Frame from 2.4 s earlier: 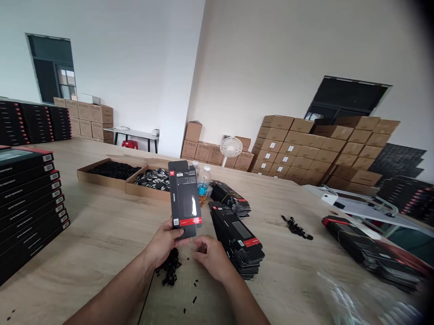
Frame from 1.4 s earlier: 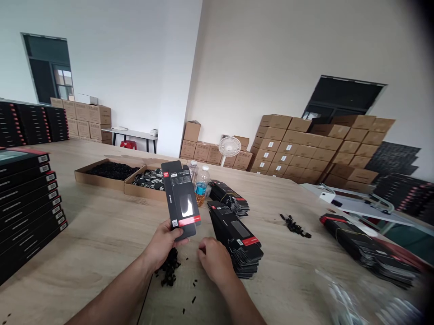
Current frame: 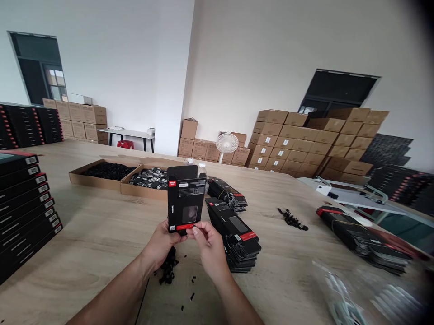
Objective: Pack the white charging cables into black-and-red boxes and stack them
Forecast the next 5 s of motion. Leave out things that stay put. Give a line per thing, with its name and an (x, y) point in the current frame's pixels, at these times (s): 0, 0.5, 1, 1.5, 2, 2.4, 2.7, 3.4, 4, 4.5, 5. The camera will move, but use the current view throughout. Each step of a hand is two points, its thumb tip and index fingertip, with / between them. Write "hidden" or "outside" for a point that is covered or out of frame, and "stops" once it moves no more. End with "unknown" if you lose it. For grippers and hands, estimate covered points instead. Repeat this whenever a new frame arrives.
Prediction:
black-and-red cable box: (186, 200) (189, 198) (189, 199) (179, 201) (183, 206) (183, 210) (169, 233) (175, 264) (195, 265) (187, 262) (182, 265)
left hand: (186, 237)/(186, 223) (187, 236)/(188, 223) (187, 241)/(193, 224) (187, 228)/(192, 222) (192, 235)/(196, 241) (194, 233)/(197, 234) (170, 212)/(186, 213) (187, 232)/(199, 244) (199, 238)/(197, 252) (188, 226)/(186, 226) (185, 220)/(184, 214)
right hand: (194, 225)/(192, 227) (195, 223)/(194, 225) (197, 223)/(196, 226) (199, 230)/(195, 231) (198, 239)/(192, 234) (204, 221)/(206, 221) (183, 242)/(187, 253) (223, 216)/(218, 212) (204, 221)/(198, 222) (192, 229)/(198, 216) (193, 232)/(193, 216)

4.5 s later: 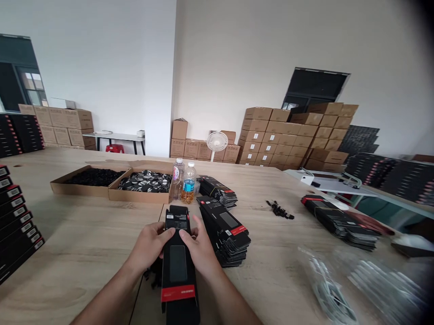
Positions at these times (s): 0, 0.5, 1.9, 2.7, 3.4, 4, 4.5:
black-and-red cable box: (178, 262) (172, 265) (180, 279) (182, 270) (221, 324) (214, 271) (214, 266)
white cable in clear tray: (324, 285) (324, 285) (324, 285) (324, 285) (324, 285) (313, 295) (288, 279)
left hand: (177, 226)/(176, 226) (173, 220)/(173, 215) (183, 239)/(187, 221) (177, 227)/(178, 217) (192, 314)/(232, 286) (186, 277)/(207, 247) (189, 277)/(205, 246)
right hand: (182, 229)/(189, 215) (182, 232)/(182, 216) (192, 227)/(190, 229) (207, 213)/(193, 209) outside/(335, 315) (360, 314)/(310, 273) (321, 300)/(298, 263)

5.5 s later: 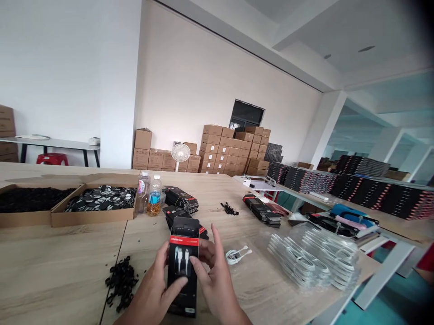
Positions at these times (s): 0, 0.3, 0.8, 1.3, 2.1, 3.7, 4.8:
black-and-red cable box: (183, 271) (182, 274) (189, 289) (194, 299) (178, 285) outside outside
black-and-red cable box: (179, 214) (179, 214) (179, 214) (179, 214) (179, 214) (156, 226) (141, 211)
left hand: (179, 273)/(170, 240) (172, 265)/(176, 239) (173, 268)/(176, 266) (181, 267)/(193, 267) (172, 296)/(167, 253) (163, 230)/(170, 232) (155, 237)/(156, 229)
right hand: (194, 255)/(211, 226) (197, 264)/(198, 240) (204, 268)/(205, 272) (202, 265)/(197, 265) (193, 257)/(188, 250) (179, 255)/(172, 242) (155, 261)/(148, 261)

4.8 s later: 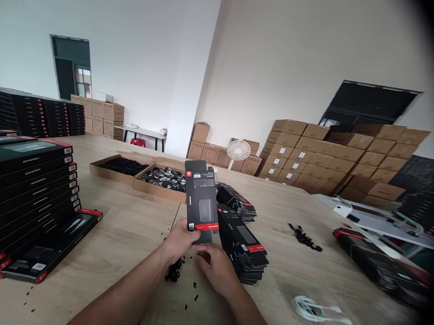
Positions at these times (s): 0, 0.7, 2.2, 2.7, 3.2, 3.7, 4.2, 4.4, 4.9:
black-and-red cable box: (201, 201) (216, 209) (195, 255) (195, 260) (224, 261) (208, 262) (206, 264) (206, 268) (209, 276)
left hand: (208, 234)/(208, 225) (210, 237)/(212, 237) (203, 223)/(214, 241) (205, 227)/(222, 253) (226, 252)/(219, 265) (210, 234)/(206, 236) (209, 229)/(206, 222) (212, 231)/(210, 232) (215, 241)/(215, 247)
right hand: (201, 256)/(195, 252) (211, 243)/(209, 249) (218, 236)/(217, 232) (235, 235)/(227, 233) (235, 228)/(227, 225) (215, 237)/(219, 222) (215, 241)/(214, 229) (229, 228)/(219, 232) (229, 232)/(227, 243)

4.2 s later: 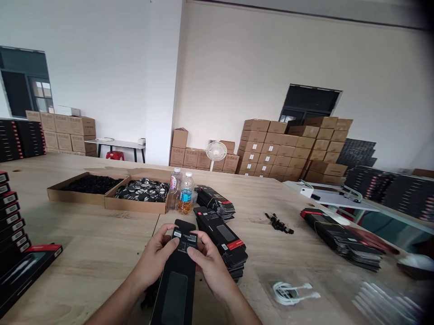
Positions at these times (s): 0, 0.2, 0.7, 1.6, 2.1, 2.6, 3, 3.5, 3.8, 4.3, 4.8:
black-and-red cable box: (178, 275) (179, 281) (181, 289) (184, 287) (208, 318) outside (209, 281) (214, 260) (219, 295) (214, 319) outside
white cable in clear tray: (294, 292) (294, 292) (294, 292) (294, 292) (294, 292) (298, 307) (296, 290) hidden hidden hidden hidden
left hand: (181, 236)/(181, 229) (184, 238)/(184, 239) (188, 248)/(190, 254) (186, 243)/(187, 242) (193, 269)/(192, 267) outside/(219, 313) (174, 290)/(194, 256) (195, 282)/(197, 254) (209, 288)/(206, 249) (201, 285)/(221, 282) (202, 302)/(210, 295)
right hand: (188, 247)/(189, 235) (203, 231)/(195, 236) (202, 235)/(202, 247) (199, 243)/(190, 239) (284, 278)/(274, 259) outside/(300, 296) outside/(298, 278) (241, 287)/(271, 248) (240, 285)/(254, 250) (251, 300)/(239, 294) (242, 313)/(239, 306)

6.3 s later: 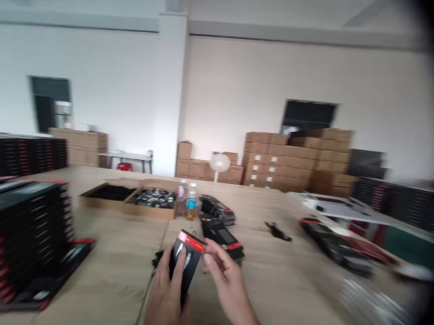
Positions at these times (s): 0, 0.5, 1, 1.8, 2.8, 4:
black-and-red cable box: (183, 266) (71, 260) (56, 267) stops
black-and-red cable box: (221, 235) (217, 237) (218, 237) (166, 206) (178, 212) (183, 246)
left hand: (176, 293)/(181, 252) (67, 265)/(78, 245) (148, 251)/(151, 237) (174, 230)/(173, 225) (176, 235)/(178, 237) (184, 235)/(190, 232)
right hand: (208, 255)/(205, 241) (219, 245)/(221, 237) (222, 246)/(221, 236) (172, 251)/(164, 250) (190, 257)/(188, 260) (188, 236)/(183, 245)

